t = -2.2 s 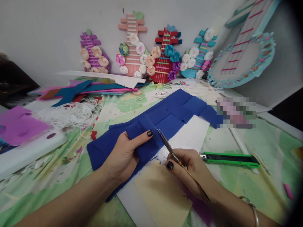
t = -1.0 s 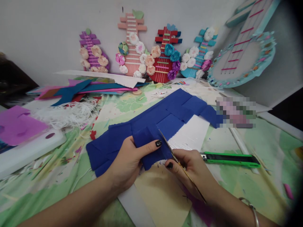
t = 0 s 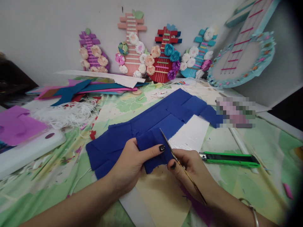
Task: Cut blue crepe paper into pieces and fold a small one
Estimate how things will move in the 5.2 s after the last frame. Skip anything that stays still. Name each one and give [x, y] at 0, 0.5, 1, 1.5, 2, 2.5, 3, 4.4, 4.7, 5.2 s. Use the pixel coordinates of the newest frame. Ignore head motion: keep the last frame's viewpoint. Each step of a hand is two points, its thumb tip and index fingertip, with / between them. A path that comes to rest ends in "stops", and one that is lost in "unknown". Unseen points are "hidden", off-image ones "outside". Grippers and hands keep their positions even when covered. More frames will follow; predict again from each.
gold-handled scissors: [177, 160] [177, 159] [177, 159] [177, 158] [183, 148] [186, 147] [190, 144] [182, 153] [183, 150] [179, 161]
small rectangular blue crepe paper piece: [154, 149] [156, 150] [156, 151] [155, 150] [157, 152] [158, 159] [156, 145] [160, 174] [157, 163] [136, 165]
left hand: [166, 147]/[163, 142] [168, 148]/[165, 145] [169, 149]/[165, 144] [168, 147]/[165, 143] [171, 150]/[167, 147] [166, 149]/[161, 145] [153, 137]/[149, 130] [172, 164]/[166, 166] [168, 152]/[159, 158] [155, 147]/[153, 148]
right hand: [161, 166]/[177, 174] [162, 163]/[170, 171] [162, 161]/[171, 172] [162, 160]/[175, 172] [169, 151]/[175, 156] [174, 150]/[174, 154] [177, 146]/[178, 147] [168, 160]/[169, 162] [170, 159]/[177, 164] [168, 176]/[187, 180]

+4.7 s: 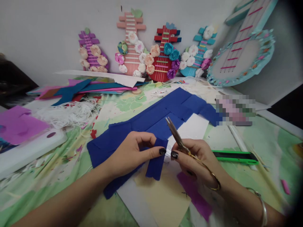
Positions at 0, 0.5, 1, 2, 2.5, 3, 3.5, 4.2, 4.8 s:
gold-handled scissors: [183, 148] [178, 158] [178, 159] [176, 161] [177, 156] [181, 152] [189, 143] [182, 153] [178, 157]
small rectangular blue crepe paper piece: [157, 160] [137, 162] [136, 164] [138, 167] [140, 165] [154, 182] [153, 175] [164, 151] [157, 166]
left hand: [167, 149]/[159, 155] [155, 144]/[153, 145] [154, 146]/[154, 147] [155, 146]/[154, 142] [155, 147]/[156, 147] [171, 170]/[163, 173] [170, 158]/[162, 163] [158, 132]/[157, 132] [171, 180]/[176, 154]
right hand: [169, 157]/[177, 161] [167, 173]/[186, 176] [166, 172]/[187, 175] [163, 175]/[180, 177] [165, 166]/[183, 171] [167, 160]/[168, 160] [172, 143]/[175, 148] [170, 158]/[174, 165] [165, 169]/[169, 167]

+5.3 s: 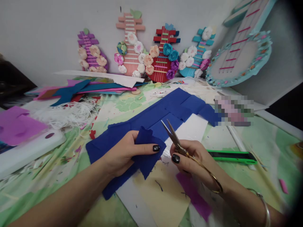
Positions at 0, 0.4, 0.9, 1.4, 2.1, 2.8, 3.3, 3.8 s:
gold-handled scissors: [181, 149] [176, 158] stops
small rectangular blue crepe paper piece: [148, 153] [144, 146] [144, 146] [144, 146] [144, 146] [147, 151] stops
left hand: [163, 148]/[161, 148] [158, 144]/[157, 140] [158, 142]/[159, 140] [158, 143]/[159, 139] [158, 143]/[159, 140] [162, 149]/[162, 144] [163, 151]/[162, 146] [164, 152]/[163, 145]
right hand: [169, 158]/[176, 163] [163, 173]/[178, 172] [163, 165]/[178, 168] [161, 161]/[181, 167] [160, 162]/[177, 169] [160, 166]/[180, 167] stops

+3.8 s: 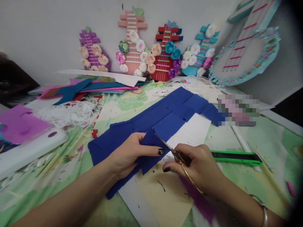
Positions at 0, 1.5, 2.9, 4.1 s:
gold-handled scissors: [178, 157] [178, 154] [178, 153] [182, 150]
small rectangular blue crepe paper piece: [151, 153] [150, 144] [155, 151] [156, 155]
left hand: [167, 152]/[166, 145] [158, 135]/[157, 132] [165, 142]/[164, 140] [160, 136]/[156, 136]
right hand: [162, 166]/[182, 168] [162, 166]/[181, 164] [161, 164]/[182, 164] [173, 155]/[175, 160]

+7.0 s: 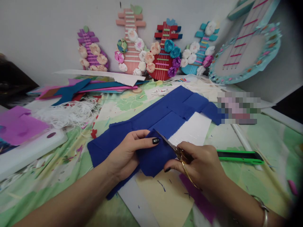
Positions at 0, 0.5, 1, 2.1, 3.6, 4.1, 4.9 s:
gold-handled scissors: [179, 153] [184, 150] [182, 150] [178, 151] [185, 148] [197, 138] [171, 155]
small rectangular blue crepe paper piece: [154, 156] [157, 151] [155, 150] [157, 158] [163, 166] [143, 149] [159, 140]
left hand: [161, 141]/[159, 139] [164, 144]/[162, 141] [159, 136]/[154, 133] [161, 140]/[158, 137] [169, 149]/[163, 147] [142, 131]/[138, 129] [161, 149]/[156, 151]
right hand: [163, 168]/[182, 163] [169, 153]/[171, 148] [175, 155]/[181, 163] [167, 155]/[181, 159] [176, 150]/[176, 154] [184, 138]/[187, 149] [180, 153]/[177, 154]

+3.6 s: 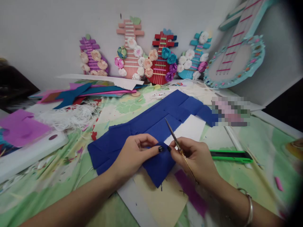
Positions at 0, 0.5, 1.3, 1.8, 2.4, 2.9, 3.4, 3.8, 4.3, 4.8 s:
gold-handled scissors: [179, 148] [189, 137] [166, 155] [175, 138] [174, 144] [171, 146] [187, 145] [176, 158] [167, 165] [166, 168]
small rectangular blue crepe paper piece: [159, 164] [140, 149] [155, 140] [155, 140] hidden hidden hidden hidden hidden hidden
pointed blue crepe paper piece: [187, 107] [187, 107] [187, 107] [187, 107] [187, 107] [186, 108] [139, 138] [142, 178] [129, 170] [128, 167]
left hand: [164, 149]/[159, 147] [140, 132]/[137, 131] [157, 148]/[153, 150] [146, 132]/[146, 133] [187, 108]/[187, 105] [187, 107]/[187, 105] [151, 125]/[150, 125] [156, 163]/[153, 157] [143, 156]/[144, 153] [140, 152]/[136, 152]
right hand: [171, 149]/[171, 153] [177, 137]/[181, 149] [175, 152]/[172, 154] [182, 142]/[182, 140] [182, 148]/[180, 146] [182, 151]/[177, 149] [174, 143]/[167, 146] [159, 165]/[163, 166] [160, 180]/[171, 182] [156, 180]/[171, 185]

